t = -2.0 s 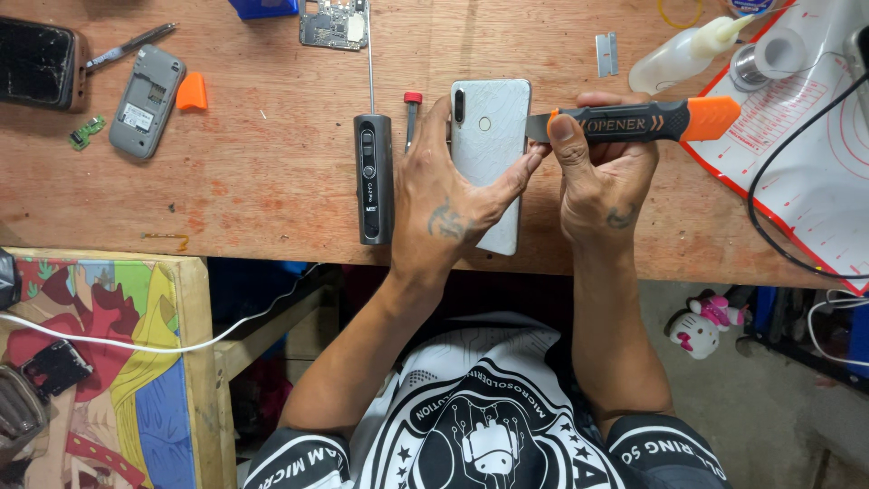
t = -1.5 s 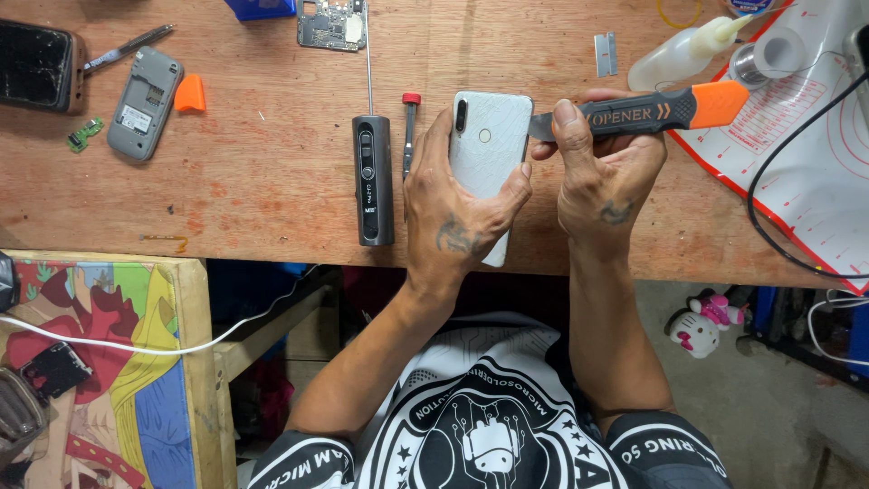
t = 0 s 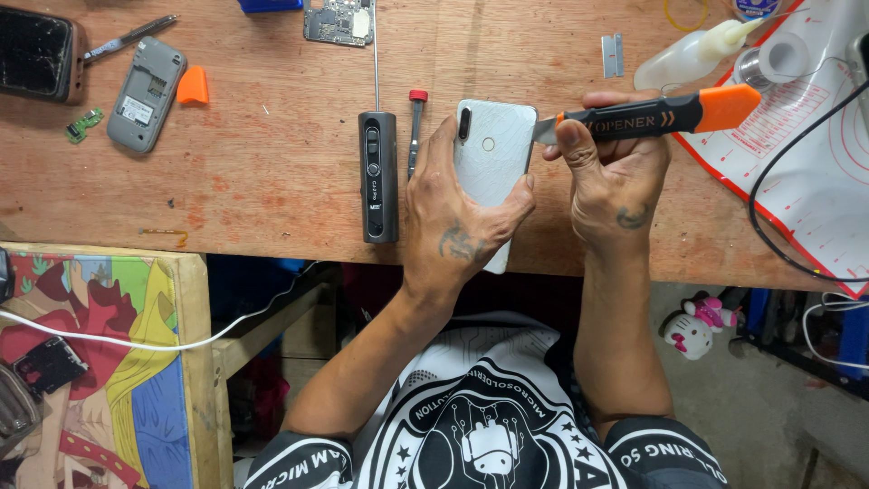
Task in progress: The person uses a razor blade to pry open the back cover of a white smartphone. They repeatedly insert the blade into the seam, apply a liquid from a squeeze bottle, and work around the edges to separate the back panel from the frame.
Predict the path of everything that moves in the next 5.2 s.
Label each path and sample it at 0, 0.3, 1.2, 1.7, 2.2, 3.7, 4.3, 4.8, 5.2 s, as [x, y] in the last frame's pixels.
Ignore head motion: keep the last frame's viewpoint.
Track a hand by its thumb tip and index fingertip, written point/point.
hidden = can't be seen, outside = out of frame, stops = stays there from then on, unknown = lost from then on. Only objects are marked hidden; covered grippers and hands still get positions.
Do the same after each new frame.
orange and black opener blade tool: [649, 118] [644, 116] [654, 119] [654, 111] [652, 129] [652, 127] [657, 133] [651, 125] [656, 136]
left hand: [529, 182]/[460, 112] [531, 181]/[460, 114] [530, 189]/[459, 120] [525, 196]/[466, 112] [537, 180]/[466, 110] [535, 186]/[474, 110] [533, 198]/[480, 113] stops
right hand: [563, 123]/[591, 106] [566, 115]/[589, 102] [567, 125]/[595, 106] [582, 118]/[603, 100] [576, 132]/[602, 116] [580, 127]/[603, 113] [584, 141]/[608, 119] [584, 129]/[604, 115] [582, 142]/[608, 120]

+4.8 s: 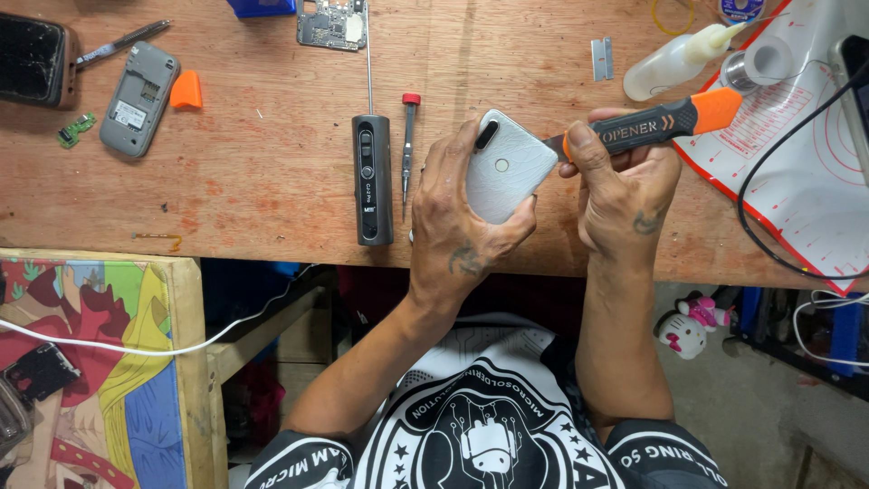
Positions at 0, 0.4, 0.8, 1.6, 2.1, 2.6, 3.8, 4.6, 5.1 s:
orange and black opener blade tool: [644, 128] [649, 138] [644, 136] [643, 141] [642, 146] [652, 151] [645, 165] [714, 153] [563, 204]
left hand: [527, 199]/[478, 110] [528, 201]/[479, 109] [527, 197]/[477, 108] [530, 202]/[481, 114] [531, 201]/[487, 116] [536, 210]/[492, 129] [544, 196]/[493, 122] [543, 197]/[492, 128] [540, 199]/[494, 133]
right hand: [578, 131]/[598, 117] [576, 144]/[602, 123] [575, 134]/[600, 122] [582, 145]/[602, 127] [580, 141]/[604, 130] [593, 142]/[611, 135] [582, 159]/[604, 143] [642, 158]/[690, 123] [580, 195]/[618, 150]

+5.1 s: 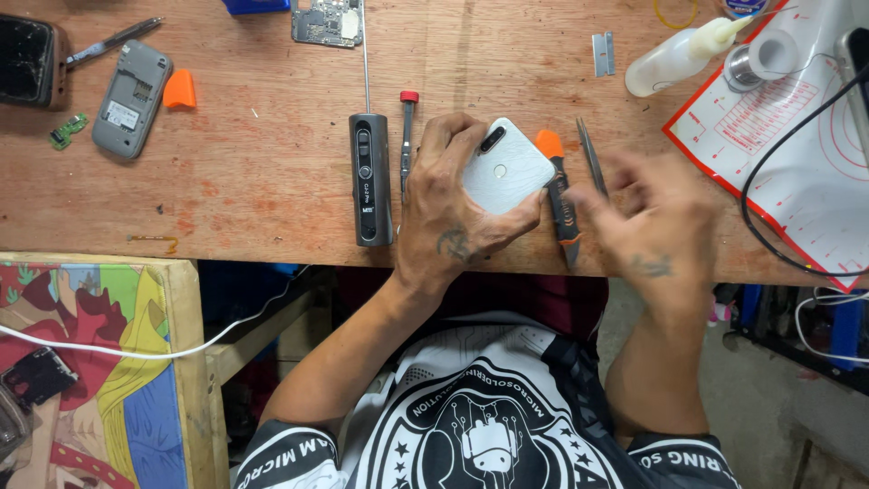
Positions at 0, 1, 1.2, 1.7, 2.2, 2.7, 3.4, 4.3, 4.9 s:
orange and black opener blade tool: [559, 198] [559, 198] [559, 198] [559, 198] [559, 198] [559, 198] [572, 193] [652, 147] [636, 141]
translucent squeeze bottle with needle tip: [675, 60] [639, 72] [633, 69] [631, 66] [649, 55] [634, 52] [626, 52] stops
left hand: [540, 195]/[492, 129] [533, 185]/[511, 148] [533, 187]/[508, 152] [537, 190]/[501, 158] [536, 209]/[510, 165] [543, 215]/[509, 140] [544, 206]/[497, 138] [543, 214]/[498, 137] [542, 213]/[495, 139]
right hand: [580, 190]/[617, 145] [619, 82]/[616, 50] [627, 76]/[613, 46] [648, 75]/[609, 49] [640, 64]/[640, 29] [596, 77]/[653, 39] [569, 200]/[585, 178] [601, 156]/[651, 119] [588, 151]/[638, 118]

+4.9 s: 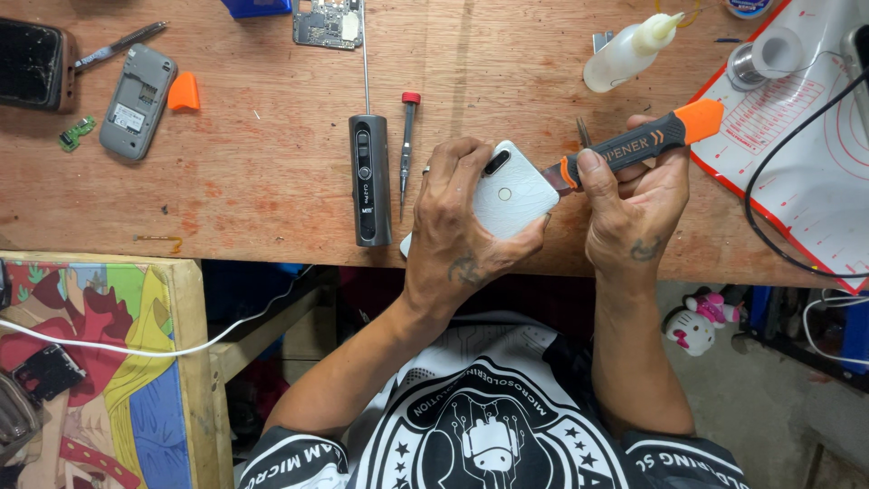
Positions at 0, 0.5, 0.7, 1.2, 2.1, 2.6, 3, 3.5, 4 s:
orange and black opener blade tool: [634, 145] [633, 144] [634, 145] [640, 157] [637, 146] [638, 149] [637, 162] [632, 166] [629, 160]
right hand: [585, 155]/[637, 122] [586, 160]/[633, 126] [588, 162]/[633, 128] [587, 157]/[638, 134] [588, 157]/[633, 129] [588, 163]/[634, 132] [583, 154]/[631, 144] [588, 155]/[624, 143] [593, 158]/[624, 143]

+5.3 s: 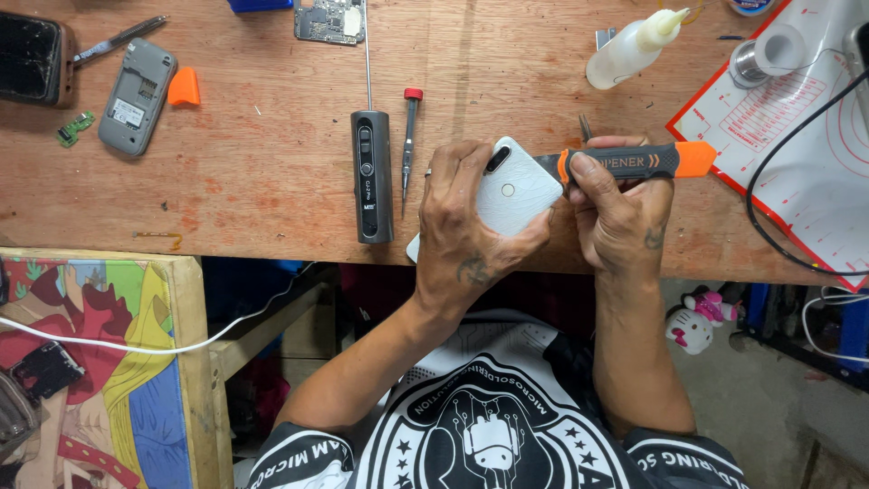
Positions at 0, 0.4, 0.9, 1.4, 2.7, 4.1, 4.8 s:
orange and black opener blade tool: [627, 163] [629, 162] [630, 162] [622, 163] [635, 157] [649, 169] [642, 160]

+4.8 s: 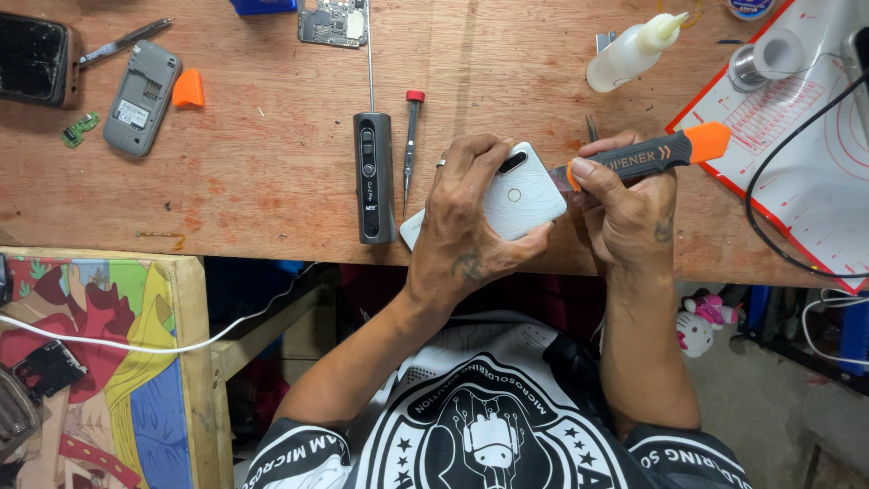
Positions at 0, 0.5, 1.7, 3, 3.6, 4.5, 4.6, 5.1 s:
orange and black opener blade tool: [639, 160] [646, 163] [639, 157] [566, 178] stops
translucent squeeze bottle with needle tip: [629, 56] [629, 56] [629, 56] [631, 53] [609, 62] [603, 62] [603, 62] [618, 47]
left hand: [540, 226]/[507, 145] [540, 227]/[505, 144] [542, 223]/[511, 146] [523, 202]/[508, 154] [515, 202]/[496, 140] [515, 208]/[494, 143] stops
right hand: [579, 165]/[590, 152] [586, 162]/[601, 151] [592, 160]/[600, 145] [582, 89]/[625, 51] [596, 67]/[602, 32] [611, 55]/[592, 32] [610, 56]/[593, 32] [592, 62]/[623, 22]

